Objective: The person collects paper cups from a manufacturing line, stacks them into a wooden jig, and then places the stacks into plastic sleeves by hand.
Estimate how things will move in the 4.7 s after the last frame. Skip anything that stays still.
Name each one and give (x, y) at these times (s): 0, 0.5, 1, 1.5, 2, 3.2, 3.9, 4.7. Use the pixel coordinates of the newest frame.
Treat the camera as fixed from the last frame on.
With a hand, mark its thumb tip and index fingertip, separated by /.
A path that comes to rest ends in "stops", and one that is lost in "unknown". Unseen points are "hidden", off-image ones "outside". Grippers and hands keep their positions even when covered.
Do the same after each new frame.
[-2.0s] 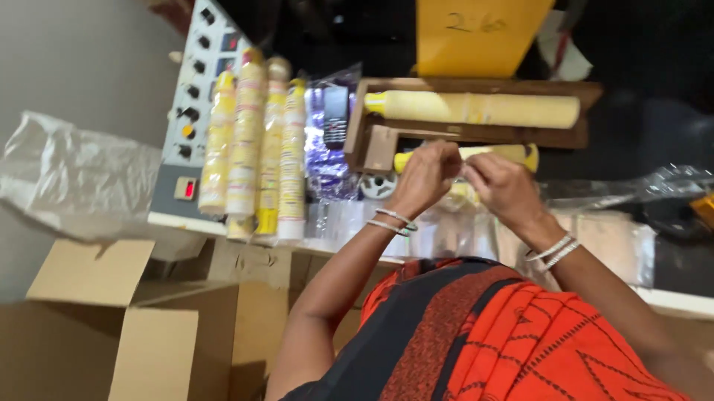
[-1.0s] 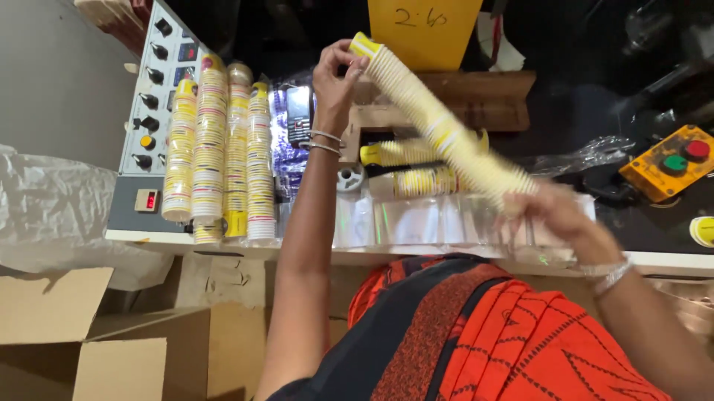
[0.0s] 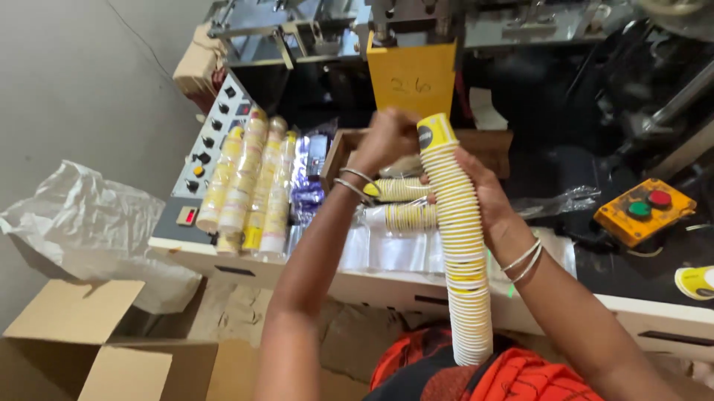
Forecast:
long stack of yellow paper cups: (460, 236) (471, 247) (561, 197) (620, 301) (651, 291) (568, 308) (529, 263) (544, 277)
clear plastic sleeve: (411, 162) (470, 203) (554, 195) (622, 270) (640, 282) (564, 303) (521, 255) (533, 268)
left hand: (406, 129)/(411, 122) (462, 273)/(466, 265) (625, 226)/(626, 204) (598, 160)/(596, 123) (574, 262)/(593, 240) (555, 266)/(606, 264) (528, 240)/(528, 235) (523, 238)/(529, 231)
right hand: (465, 148)/(434, 151) (483, 254)/(482, 254) (577, 245)/(576, 236) outside (690, 259)/outside (653, 300)/(651, 289) (556, 229)/(558, 216) (554, 249)/(560, 193)

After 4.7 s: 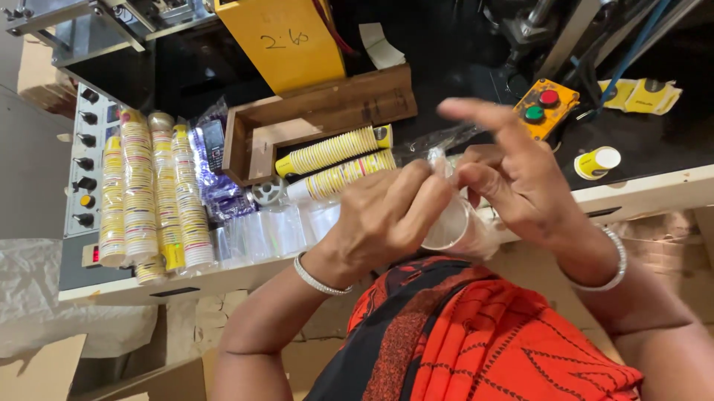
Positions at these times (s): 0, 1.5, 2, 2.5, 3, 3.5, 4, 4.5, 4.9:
stack of yellow paper cups: (327, 151) (307, 144) (295, 103) (255, 89) stops
striped cup stack with white end: (340, 176) (340, 176) (340, 176) (346, 162) (351, 143) (353, 144) (344, 134) (348, 149) (309, 128)
crumpled clear plastic sleeve: (430, 145) (430, 145) (430, 145) (430, 145) (372, 125) (215, 152) (308, 185) hidden hidden
left hand: (432, 183)/(433, 176) (282, 175)/(279, 159) (284, 145)/(280, 112) (315, 197)/(304, 164) (294, 172)/(286, 163) (109, 212)/(95, 210) (219, 207)/(215, 185) (348, 161)/(365, 137) (342, 141)/(335, 105)
right hand: (461, 187)/(455, 124) (561, 113)/(540, 125) (365, 119)/(368, 119) (377, 146)/(388, 118) (310, 187)/(295, 160) (301, 172)/(302, 167) (392, 182)/(377, 153) (386, 152)/(398, 132) (338, 124)/(349, 95)

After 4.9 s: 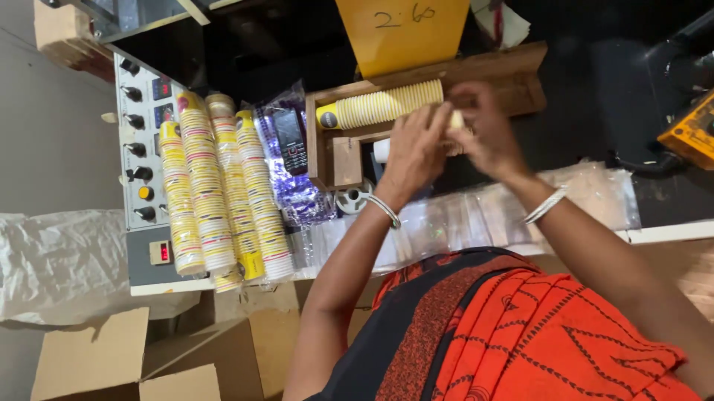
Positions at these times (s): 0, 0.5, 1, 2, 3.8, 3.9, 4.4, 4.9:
stack of yellow paper cups: (379, 106) (366, 123) (365, 118) (406, 110) (404, 100) stops
striped cup stack with white end: (418, 145) (427, 158) (427, 158) (427, 158) (418, 173) (424, 171) (432, 172) (421, 182)
stack of yellow paper cups: hidden hidden hidden hidden hidden (673, 23) (464, 138) (461, 139)
left hand: (444, 147)/(447, 103) (416, 147)/(411, 102) (419, 113)/(429, 133) (372, 120)/(377, 124) (423, 182)/(441, 155) (424, 179)/(446, 153) (441, 190)/(438, 160) (484, 160)/(497, 129)
right hand: (445, 127)/(465, 87) (452, 128)/(467, 86) (448, 156)/(434, 111) (442, 125)/(454, 79) unknown

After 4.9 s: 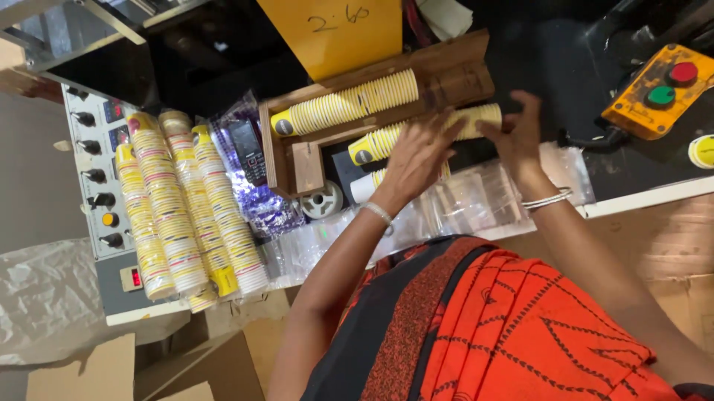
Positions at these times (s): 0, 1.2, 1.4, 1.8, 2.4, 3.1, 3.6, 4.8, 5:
stack of yellow paper cups: (346, 104) (346, 104) (346, 104) (361, 100) (368, 94) (369, 102) (369, 102) (387, 89) (388, 91)
striped cup stack with white end: (390, 182) (410, 174) (397, 183) (407, 169) stops
stack of yellow paper cups: (424, 134) (425, 125) (425, 125) (425, 125) (425, 125) (433, 128) (417, 142) (375, 142) (375, 142)
red paper cup: hidden hidden hidden hidden (481, 65) (445, 81) stops
left hand: (450, 152)/(459, 120) (420, 175)/(420, 151) (427, 190)/(429, 164) (420, 113)/(429, 66) (426, 105)/(436, 68) (414, 148)/(422, 116) (425, 154)/(442, 127) (446, 97)/(470, 68) (441, 100)/(482, 67)
right hand: (482, 125)/(516, 94) (448, 164)/(455, 165) (445, 170)/(452, 178) (461, 75)/(461, 78) (483, 72)/(488, 70) (497, 123)/(499, 122) (440, 159)/(451, 116) (499, 72)/(507, 56) (479, 77)/(488, 77)

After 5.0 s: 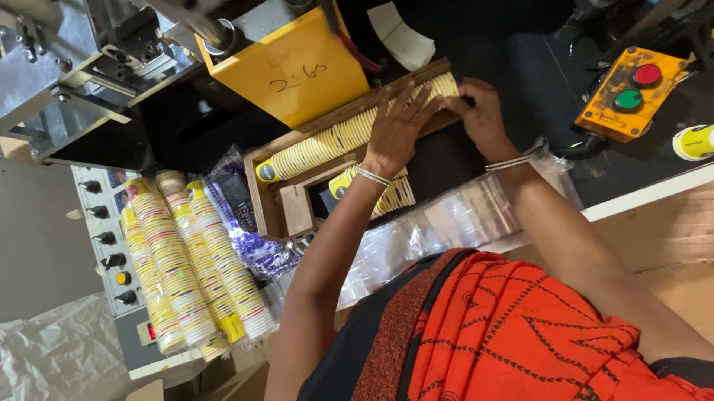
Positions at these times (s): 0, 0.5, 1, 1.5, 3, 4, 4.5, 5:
striped cup stack with white end: (388, 198) (388, 198) (376, 218) (361, 224) (368, 233) (365, 227) (378, 233) (378, 233)
stack of yellow paper cups: (350, 180) (367, 181) (385, 191) stops
clear plastic sleeve: hidden hidden hidden hidden hidden hidden (480, 221) (422, 255)
left hand: (409, 131)/(440, 96) (342, 187)/(329, 184) (386, 238)/(376, 199) (383, 226)/(370, 194) (390, 242)/(374, 206) (370, 248)/(359, 218) (417, 270)/(410, 232) (383, 292)/(383, 294)
right hand: (443, 102)/(452, 101) (419, 162)/(428, 164) (406, 209)/(414, 194) (444, 156)/(454, 146) (403, 187)/(394, 159) (452, 196)/(461, 179) (511, 214)/(510, 221) (461, 278)/(454, 254)

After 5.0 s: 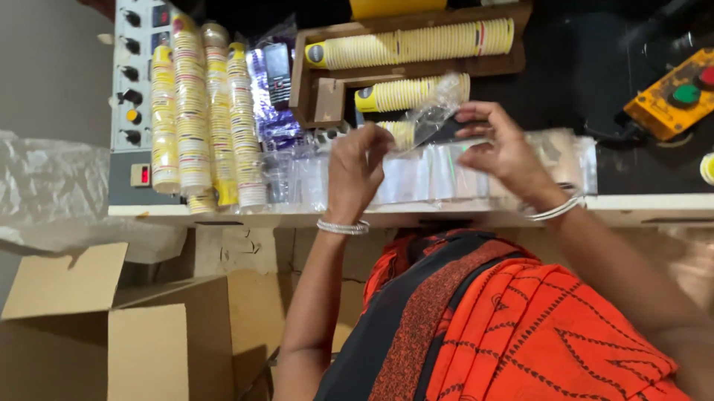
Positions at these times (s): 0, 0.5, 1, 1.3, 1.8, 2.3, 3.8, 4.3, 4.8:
stack of yellow paper cups: (409, 46) (409, 46) (409, 46) (430, 60) (500, 156) (512, 140) (694, 91) outside outside
clear plastic sleeve: (433, 111) (613, 148) (449, 181) (477, 154) (468, 65) (466, 23) outside outside outside
left hand: (382, 140)/(383, 140) (510, 202)/(505, 150) (360, 109)/(353, 114) (377, 76)/(370, 76) (451, 29)/(446, 26) outside outside outside outside
right hand: (459, 143)/(461, 127) (619, 169)/(627, 145) (417, 126)/(408, 109) (491, 81)/(511, 35) (529, 67)/(498, 56) (568, 14)/(514, 16) outside outside outside

